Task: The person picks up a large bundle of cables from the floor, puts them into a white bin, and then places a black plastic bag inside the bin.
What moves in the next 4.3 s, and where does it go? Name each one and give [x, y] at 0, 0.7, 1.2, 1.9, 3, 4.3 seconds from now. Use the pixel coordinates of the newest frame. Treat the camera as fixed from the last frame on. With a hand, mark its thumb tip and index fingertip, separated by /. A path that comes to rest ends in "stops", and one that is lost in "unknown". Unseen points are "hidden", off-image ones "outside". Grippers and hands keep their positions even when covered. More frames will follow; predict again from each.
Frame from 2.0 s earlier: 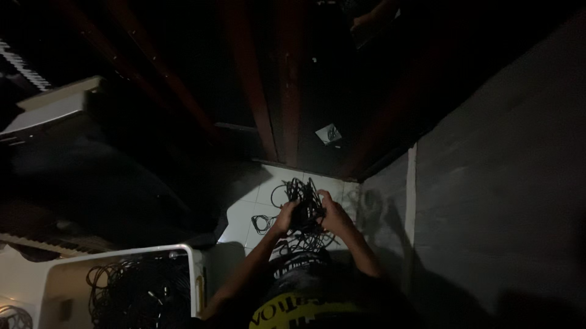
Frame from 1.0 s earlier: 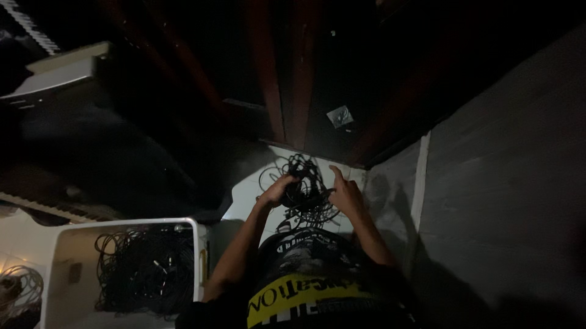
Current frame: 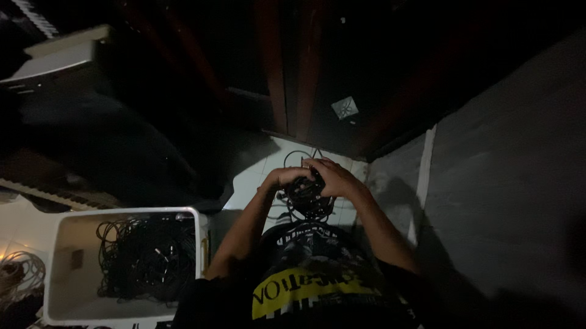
large bundle of black cables: [308, 192] [310, 195] [317, 186] [311, 185] [323, 176] [292, 175]
left hand: [312, 177]/[310, 185] [312, 179]/[310, 184] [282, 181]/[287, 166] [307, 182]/[309, 181] [303, 188]/[307, 188] [306, 176]/[311, 176]
right hand: [314, 198]/[306, 161] [322, 194]/[320, 182] [324, 179]/[325, 169] [325, 182]/[320, 171] [348, 170]/[351, 154] [321, 159]/[322, 172]

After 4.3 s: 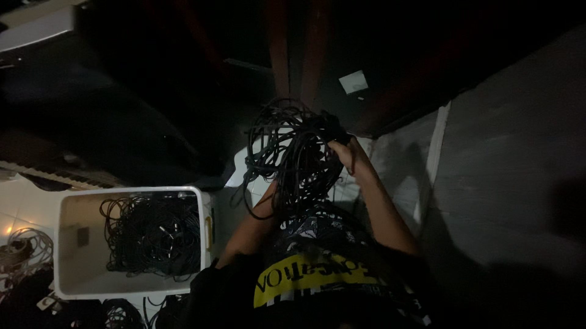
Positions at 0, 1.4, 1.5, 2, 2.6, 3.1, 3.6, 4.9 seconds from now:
large bundle of black cables: [299, 157] [293, 158] [293, 160] [302, 153] [298, 149] [299, 149] [312, 148] [302, 157]
left hand: [313, 157]/[318, 157] [316, 160]/[320, 163] [315, 160]/[319, 163] [297, 162]/[300, 167] [298, 164]/[300, 170] [298, 164]/[301, 170] [292, 158]/[295, 165] [298, 151]/[303, 144]
right hand: [330, 141]/[331, 155] [320, 143]/[316, 153] [320, 149]/[317, 159] [328, 141]/[326, 140] [329, 134]/[329, 144] [331, 133]/[327, 137] [347, 134]/[347, 139] [320, 164]/[329, 131]

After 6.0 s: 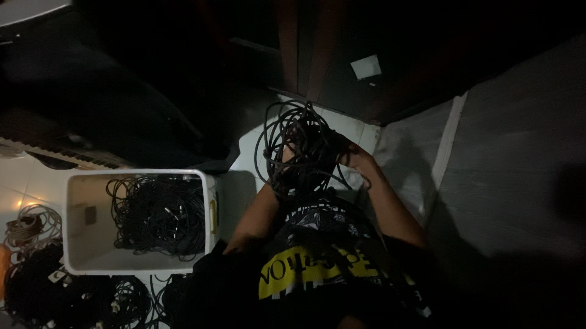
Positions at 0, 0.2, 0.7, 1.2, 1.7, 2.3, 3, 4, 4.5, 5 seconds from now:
large bundle of black cables: [304, 149] [302, 149] [305, 149] [309, 145] [303, 138] [325, 146] [303, 147] [279, 147] [273, 153] [293, 152]
left hand: [310, 147]/[313, 141] [309, 148]/[313, 141] [303, 141]/[309, 132] [276, 136]/[290, 135] [306, 162]/[313, 162] [288, 135]/[291, 138] [285, 130]/[289, 133] [241, 122]/[256, 126] [249, 145]/[268, 141] [269, 149]/[293, 149]
right hand: [337, 150]/[334, 146] [333, 145]/[329, 145] [334, 154]/[331, 145] [336, 154]/[334, 150] [335, 146]/[332, 132] [358, 150]/[360, 138] [319, 144]/[321, 133] [293, 145]/[296, 134] [296, 153]/[300, 131] [319, 144]/[312, 138]

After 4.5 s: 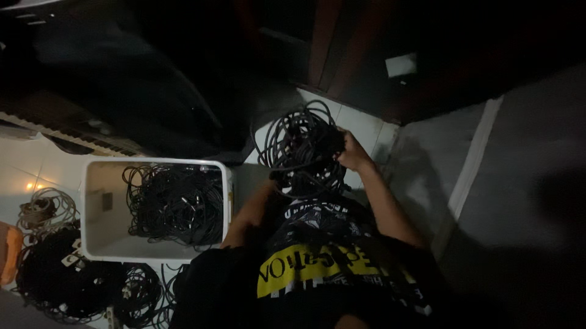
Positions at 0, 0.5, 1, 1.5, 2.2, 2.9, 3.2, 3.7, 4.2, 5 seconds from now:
large bundle of black cables: [304, 149] [325, 149] [330, 154] [302, 186] [246, 269] [186, 310] outside outside outside [26, 312]
left hand: [280, 140]/[297, 137] [301, 145]/[323, 146] [290, 172]/[303, 151] [292, 199]/[273, 183] [239, 289]/[225, 273] [193, 327]/[189, 320] outside outside outside outside/[19, 319]
right hand: [329, 150]/[335, 129] [353, 142]/[346, 136] [353, 141]/[356, 139] [313, 182]/[308, 174] [257, 261]/[240, 243] [186, 301]/[165, 293] outside outside [103, 326]/[88, 313] [35, 300]/[28, 280]

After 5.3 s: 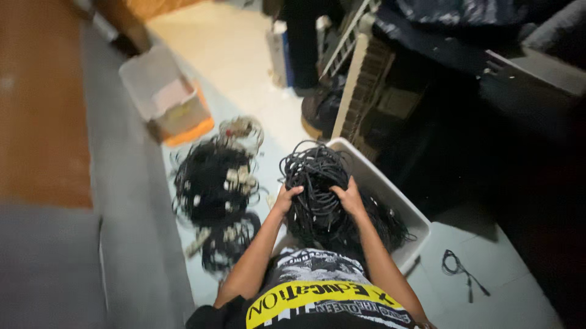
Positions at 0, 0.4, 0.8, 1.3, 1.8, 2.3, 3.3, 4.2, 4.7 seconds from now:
large bundle of black cables: [316, 187] [297, 160] [307, 169] [334, 185] [330, 181] [324, 194] [323, 196] [331, 191] [331, 191]
left hand: [300, 187]/[302, 179] [284, 152]/[288, 149] [296, 153]/[303, 151] [325, 174]/[335, 168] [323, 175]/[326, 169] [318, 189]/[315, 182] [312, 216]/[317, 195] [305, 202]/[317, 193] [326, 174]/[337, 169]
right hand: [332, 187]/[338, 173] [310, 156]/[320, 147] [317, 165]/[330, 162] [336, 191]/[351, 194] [336, 191]/[348, 193] [324, 201]/[332, 204] [313, 214]/[321, 211] [314, 208]/[336, 207] [335, 185]/[357, 189]

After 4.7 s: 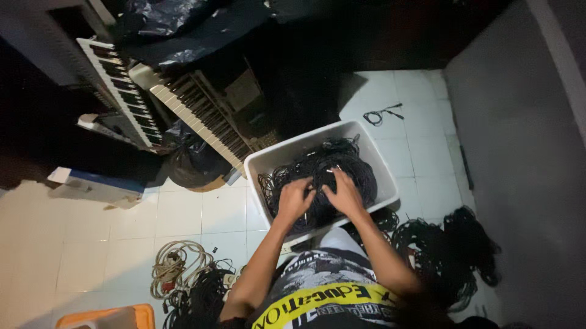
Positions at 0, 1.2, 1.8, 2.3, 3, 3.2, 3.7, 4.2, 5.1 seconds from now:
left hand: [314, 192]/[311, 179] [447, 220]/[457, 202] [515, 255]/[533, 239] [547, 247]/[564, 235] outside outside outside outside [577, 107]/[578, 85]
right hand: [324, 187]/[335, 168] [466, 229]/[490, 216] [537, 276]/[567, 272] [551, 263]/[581, 261] outside outside outside outside [584, 108]/outside

